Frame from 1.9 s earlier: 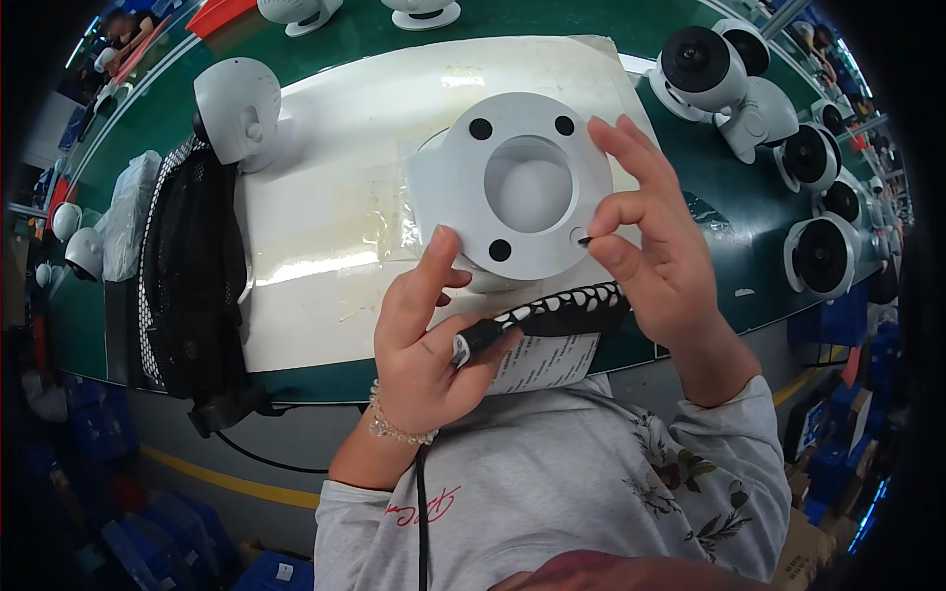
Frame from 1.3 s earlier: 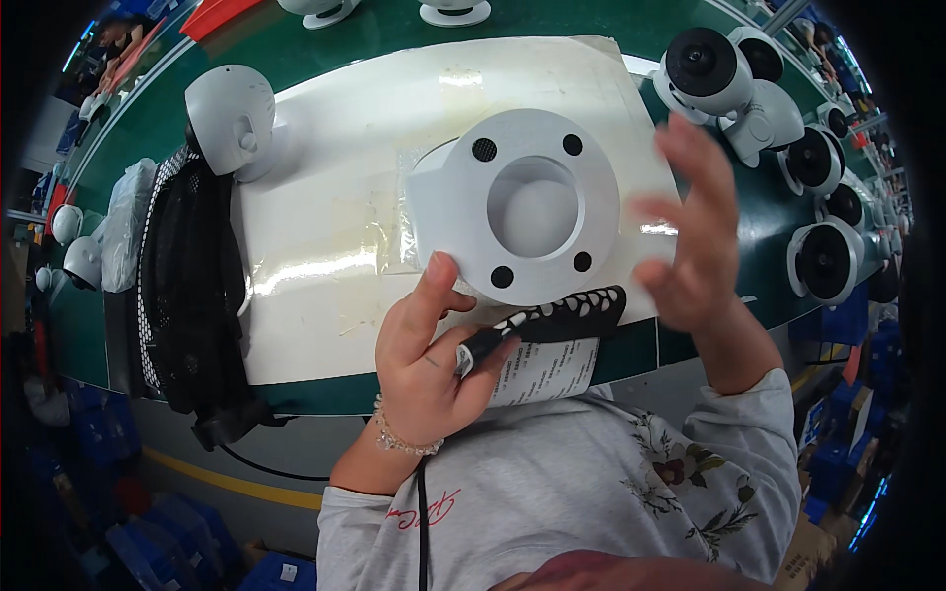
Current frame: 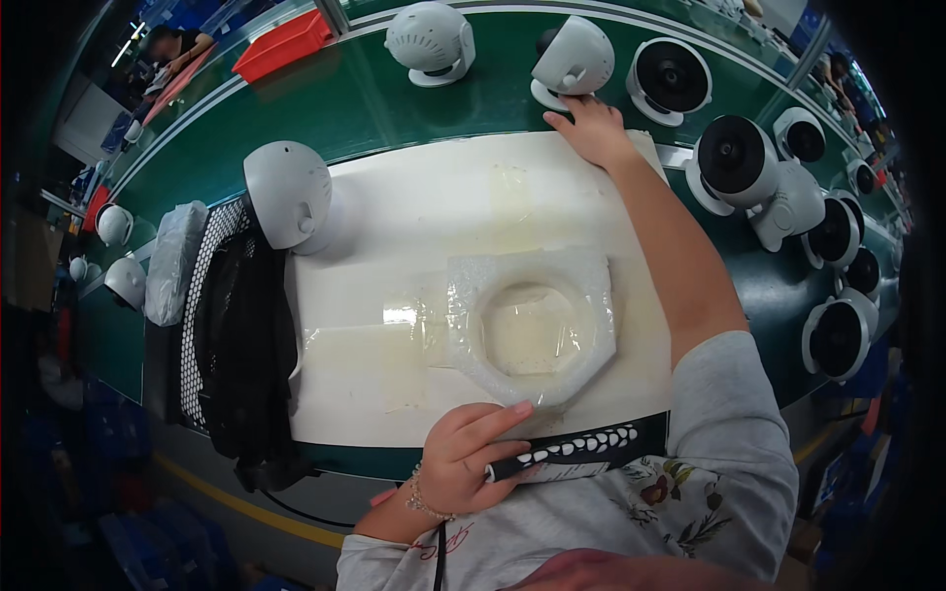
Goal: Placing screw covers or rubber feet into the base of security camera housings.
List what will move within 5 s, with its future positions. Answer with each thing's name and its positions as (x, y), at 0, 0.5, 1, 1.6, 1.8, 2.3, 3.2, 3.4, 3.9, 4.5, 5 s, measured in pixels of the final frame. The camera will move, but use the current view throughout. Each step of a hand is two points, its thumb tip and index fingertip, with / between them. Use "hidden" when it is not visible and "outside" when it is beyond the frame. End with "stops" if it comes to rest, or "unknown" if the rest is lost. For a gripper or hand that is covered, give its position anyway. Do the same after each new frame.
black sheet of adhesive rubber feet: (568, 452) (563, 450) (560, 442) (575, 440) (563, 443) (538, 451) (546, 448) (547, 450) (556, 457) (575, 428) (578, 427)
white camera housing: (573, 62) (634, 282) (546, 340) (550, 338) (550, 339) (553, 338) (553, 338) (553, 338) (553, 338) (548, 335) (542, 337)
white camera housing: (430, 41) (430, 41) (430, 41) (510, 34) (554, 82) (656, 156) stops
black rubber foot: hidden hidden hidden hidden hidden hidden hidden hidden hidden (593, 252) (568, 321)
black rubber foot: hidden hidden hidden hidden hidden hidden hidden (620, 432) (617, 473) (600, 372) (567, 247)
left hand: (521, 461)/(525, 444) (516, 450)/(517, 438) (519, 449)/(516, 433) (523, 446)/(514, 430) (523, 445)/(513, 431) (504, 459)/(496, 447) (494, 455)/(477, 452) (501, 458)/(489, 451) (509, 461)/(512, 449) (511, 438)/(529, 423) (512, 442)/(528, 422)
right hand: (552, 117)/(563, 94) (654, 177)/(632, 175) (567, 160)/(561, 187) (488, 92)/(500, 72) (554, 166)/(554, 138) (697, 441)/(695, 398) (607, 432)/(634, 418) (604, 440)/(627, 437) (609, 468)/(640, 482) (620, 297)/(641, 210) (590, 333)/(579, 265)

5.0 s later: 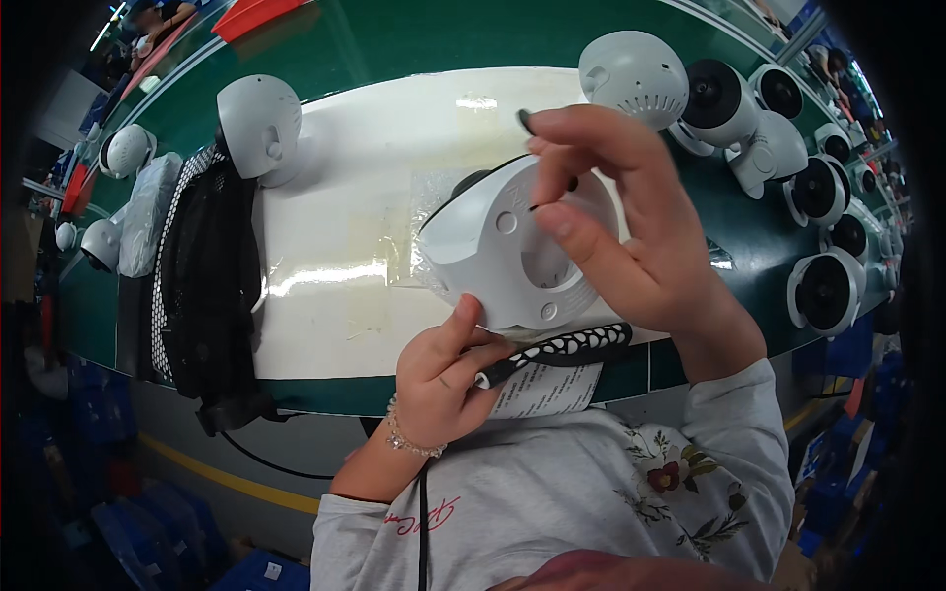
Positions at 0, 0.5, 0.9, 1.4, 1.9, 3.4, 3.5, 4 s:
black rubber foot: (534, 208) (509, 224) (507, 208) stops
black rubber foot: (525, 121) (515, 182) (571, 283) (551, 302) stops
left hand: (484, 371)/(499, 344) (485, 371)/(503, 343) (487, 368)/(500, 344) (503, 358)/(497, 343) stops
right hand: (557, 214)/(536, 127) (547, 225)/(524, 183) (588, 295)/(584, 276) (570, 327)/(568, 291) (561, 321)/(566, 287) (586, 325)/(588, 324) (612, 271)/(610, 264) (631, 301)/(622, 265)

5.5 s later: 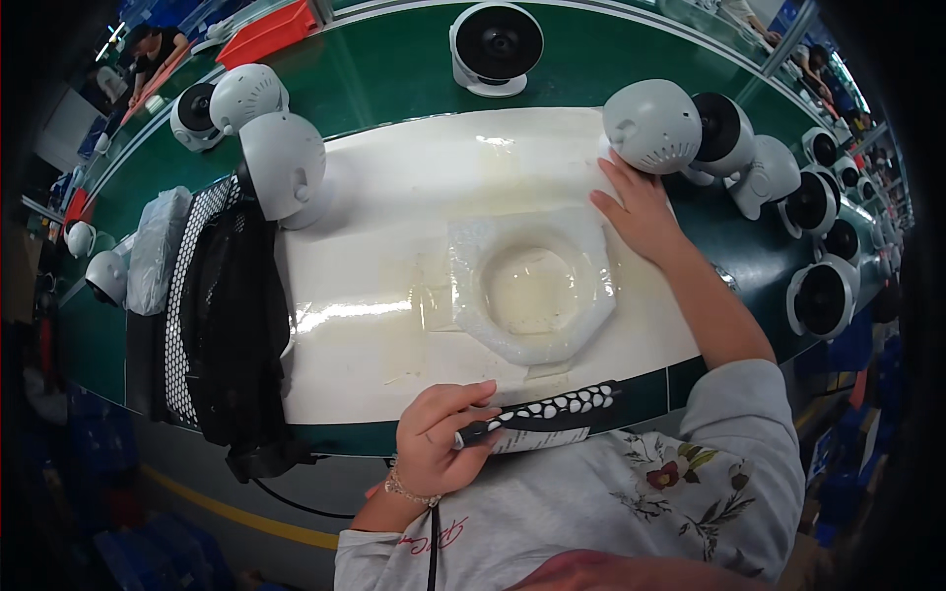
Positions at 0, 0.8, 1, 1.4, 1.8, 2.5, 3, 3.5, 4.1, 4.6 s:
black sheet of adhesive rubber feet: (541, 415) (542, 403) (546, 409) (556, 424) (554, 422) (592, 414) (589, 400) (589, 398) (589, 397) (573, 391)
white camera housing: (652, 127) (554, 269) (559, 288) (559, 288) (559, 288) (559, 288) (554, 291) (547, 294) (552, 287) (551, 282)
black rubber foot: hidden hidden hidden hidden hidden (622, 231) (587, 212) stops
black rubber foot: hidden hidden hidden hidden hidden (654, 210) (595, 207) (556, 267) (548, 257) (548, 257)
black rubber foot: hidden hidden hidden hidden hidden (693, 130) (632, 211) (556, 168) (581, 265) (572, 337)
left hand: (493, 429)/(490, 413) (496, 414)/(491, 400) (503, 418)/(496, 406) (536, 442)/(527, 430) (550, 438)/(535, 426) (554, 427)/(527, 422) (548, 409)/(521, 393) (552, 405)/(518, 402) (554, 403)/(519, 404) (550, 392)/(530, 390)
right hand: (598, 198)/(604, 163) (620, 229)/(603, 226) (637, 343)/(669, 294) (581, 427)/(590, 410) (579, 425)/(589, 425) (643, 263)/(709, 158) (627, 271)/(650, 209) (577, 266)/(576, 173) (605, 310)/(608, 280) (600, 364)/(607, 334)

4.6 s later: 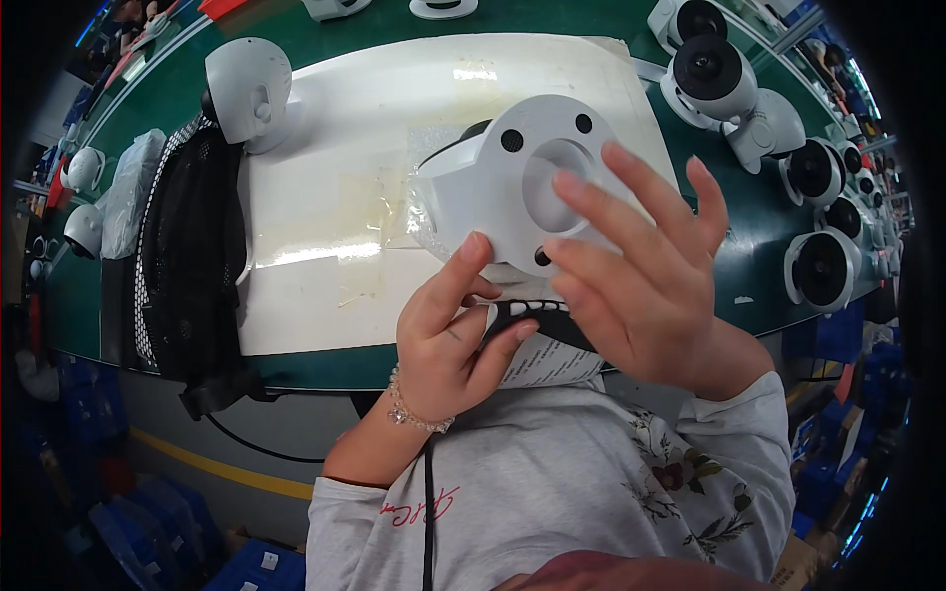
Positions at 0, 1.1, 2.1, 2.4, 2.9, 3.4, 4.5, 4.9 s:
black sheet of adhesive rubber feet: (544, 321) (547, 324) (514, 341) (502, 342) (489, 344) (488, 334) (492, 342) (490, 364)
white camera housing: (517, 186) (521, 187) (522, 182) outside outside stops
white camera housing: (337, 7) (337, 7) (337, 7) (337, 7) (337, 7) outside (612, 11) (527, 224)
black rubber foot: (542, 256) (515, 256) (515, 256) hidden hidden hidden hidden hidden
left hand: (518, 321)/(495, 316) (501, 333)/(477, 319) (460, 351)/(453, 326) (457, 352)/(446, 328) (445, 364)/(436, 335) (448, 354)/(435, 329) (444, 341)/(430, 312) (436, 357)/(429, 351)
right hand: (572, 281)/(582, 247) (633, 261)/(643, 249) (555, 130)/(533, 94) (397, 35)/(396, 29) (507, 27)/(523, 7) (507, 8)/outside (601, 160)/(613, 129) (568, 248)/(539, 185)

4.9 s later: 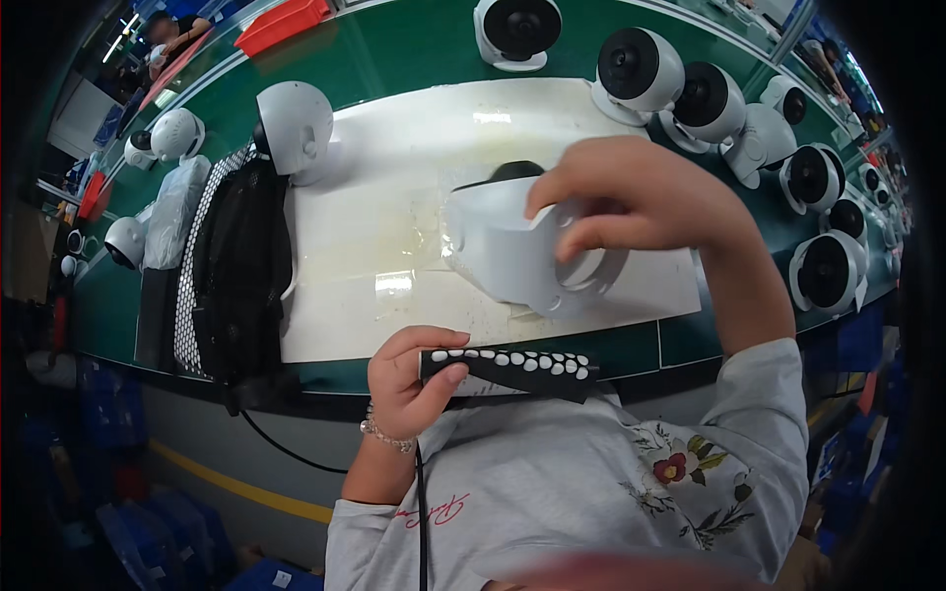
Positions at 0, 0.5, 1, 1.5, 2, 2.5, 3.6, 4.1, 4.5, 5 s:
black sheet of adhesive rubber feet: (510, 369) (510, 350) (521, 360) (524, 365) (516, 367) (560, 344) (549, 334) stops
black rubber foot: hidden hidden hidden hidden (556, 355) (589, 194) hidden hidden hidden (593, 186)
black rubber foot: hidden hidden hidden hidden hidden (608, 153) (535, 199) (535, 194) (564, 202) (530, 190)
black rubber foot: hidden hidden hidden (572, 340) (578, 372) (649, 103) (542, 171) (548, 163) (596, 157) (565, 231)
left hand: (462, 363)/(456, 358) (452, 357)/(447, 342) (492, 384)/(468, 378) (502, 379)/(474, 374) (512, 380)/(488, 374) (528, 349)/(516, 331) (533, 338)/(515, 322) stops
right hand: (570, 261)/(545, 211) (568, 369)/(583, 321) (587, 357)/(594, 306) (569, 368)/(584, 343) (564, 372)/(583, 374) (611, 201)/(658, 103) (572, 234)/(550, 187) (560, 204)/(557, 171) (564, 210)/(589, 143) (569, 253)/(561, 195)

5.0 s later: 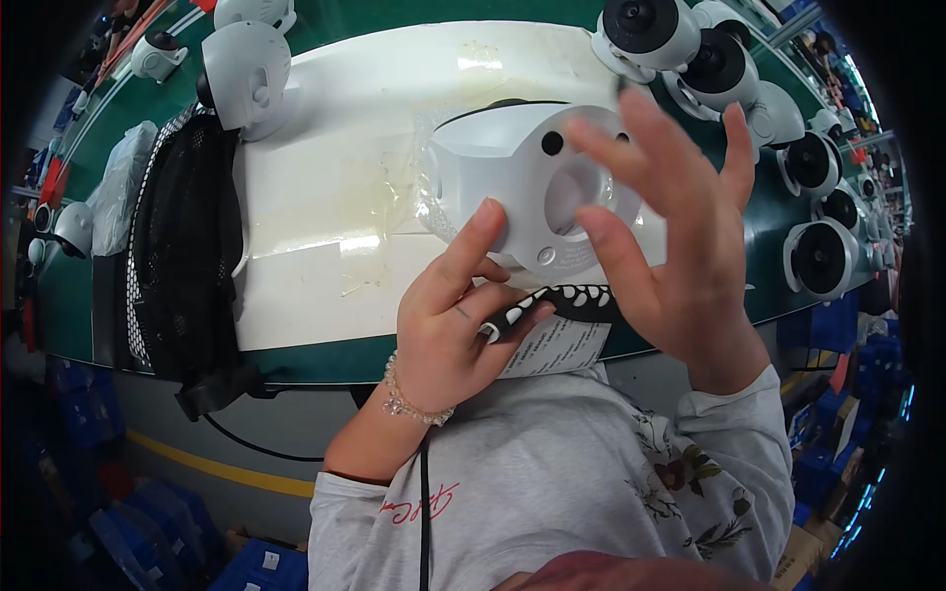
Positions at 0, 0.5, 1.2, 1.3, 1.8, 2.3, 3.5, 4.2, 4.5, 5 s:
black sheet of adhesive rubber feet: (556, 306) (548, 307) (549, 328) (552, 333) (544, 333) (555, 325) (465, 368) (462, 363) (440, 349) (482, 334)
white camera housing: (532, 189) (532, 187) (551, 194) (552, 194) (555, 192) (546, 189) outside outside stops
white camera housing: (254, 12) (254, 12) (254, 12) (254, 12) (254, 12) (254, 12) (254, 12) outside outside (547, 161)
black rubber foot: (590, 192) (547, 255) (539, 252) (539, 252) (539, 252) (539, 252) hidden hidden hidden hidden
left hand: (528, 307)/(513, 291) (537, 305)/(517, 291) (540, 329)/(504, 321) (543, 342)/(502, 326) (549, 364)/(499, 337) (533, 330)/(502, 314) (435, 374)/(406, 353) (437, 368)/(410, 344) (409, 340)/(386, 339) (434, 342)/(432, 319)
right hand: (593, 219)/(602, 146) (561, 264)/(568, 245) (562, 351)/(587, 305) (567, 344)/(590, 304) (591, 345)/(595, 339) (612, 259)/(612, 236) (541, 11)/(546, 10) outside (642, 2)/(614, 19) (594, 366)/(624, 263)

